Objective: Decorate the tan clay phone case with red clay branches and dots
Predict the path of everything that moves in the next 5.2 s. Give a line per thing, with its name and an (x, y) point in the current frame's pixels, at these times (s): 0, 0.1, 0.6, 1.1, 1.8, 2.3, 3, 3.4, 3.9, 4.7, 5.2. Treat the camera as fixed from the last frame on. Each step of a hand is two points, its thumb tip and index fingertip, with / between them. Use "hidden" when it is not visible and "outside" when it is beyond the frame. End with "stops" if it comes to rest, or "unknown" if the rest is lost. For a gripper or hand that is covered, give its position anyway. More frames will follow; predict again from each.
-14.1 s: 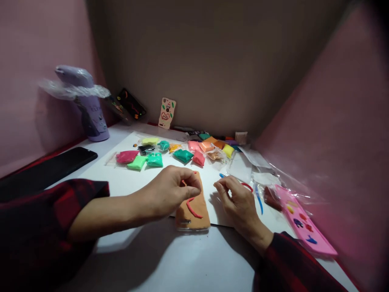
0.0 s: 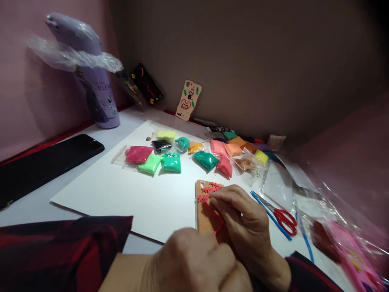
left hand: (225, 262)/(225, 269) (209, 242)/(210, 251) (186, 225)/(200, 220) (186, 224)/(199, 223) (185, 224)/(198, 223) (187, 224)/(200, 221) (184, 228)/(197, 228) (186, 224)/(202, 222) (185, 223)/(202, 224) (188, 221)/(199, 222) (189, 222)/(201, 219)
right hand: (216, 201)/(210, 202) (216, 201)/(210, 202) (213, 201)/(208, 203) (210, 204)/(206, 204) (213, 202)/(205, 205) (212, 202)/(208, 204) (239, 196)/(234, 196) (268, 213)/(262, 211) (272, 203)/(267, 202) (270, 207)/(266, 205) (256, 212)/(251, 212)

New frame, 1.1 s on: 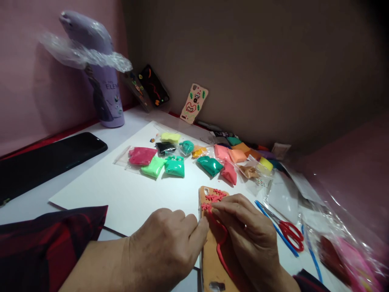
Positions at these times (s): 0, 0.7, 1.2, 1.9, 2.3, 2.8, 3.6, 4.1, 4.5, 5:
right hand: (216, 213)/(211, 213) (219, 212)/(211, 215) (218, 211)/(213, 213) (246, 207)/(241, 206) (275, 226)/(269, 224) (279, 215)/(274, 214) (278, 219)/(273, 217) (263, 224)/(257, 223) stops

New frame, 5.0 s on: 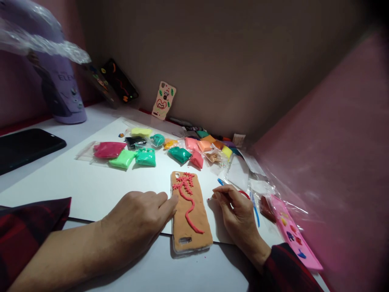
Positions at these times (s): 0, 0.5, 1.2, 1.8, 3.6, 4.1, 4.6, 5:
left hand: (166, 210)/(174, 206) (164, 211)/(172, 208) (167, 206)/(182, 198) (215, 266)/(226, 268) (214, 258)/(204, 267) (218, 252)/(206, 269) (217, 249)/(201, 275) (218, 253)/(197, 277)
right hand: (219, 194)/(215, 195) (220, 193)/(217, 193) (234, 190)/(225, 196) (233, 225)/(227, 221) unknown

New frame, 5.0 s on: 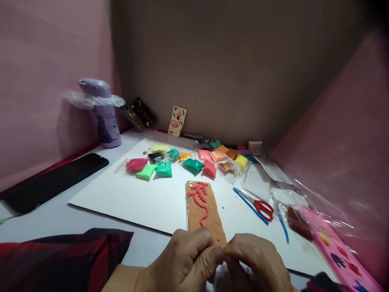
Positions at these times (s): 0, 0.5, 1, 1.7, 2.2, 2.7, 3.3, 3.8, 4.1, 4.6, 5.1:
small piece of red clay: hidden hidden hidden (212, 241) (212, 242) (219, 242) hidden hidden hidden (214, 242) (225, 242)
left hand: (226, 249)/(209, 273) (226, 251)/(207, 273) (221, 245)/(219, 264) (224, 241)/(216, 254) (223, 244)/(215, 257) (225, 244)/(215, 257) (221, 242)/(216, 257) (224, 240)/(218, 256) (221, 238)/(218, 255) (230, 247)/(224, 250) (226, 242)/(222, 253)

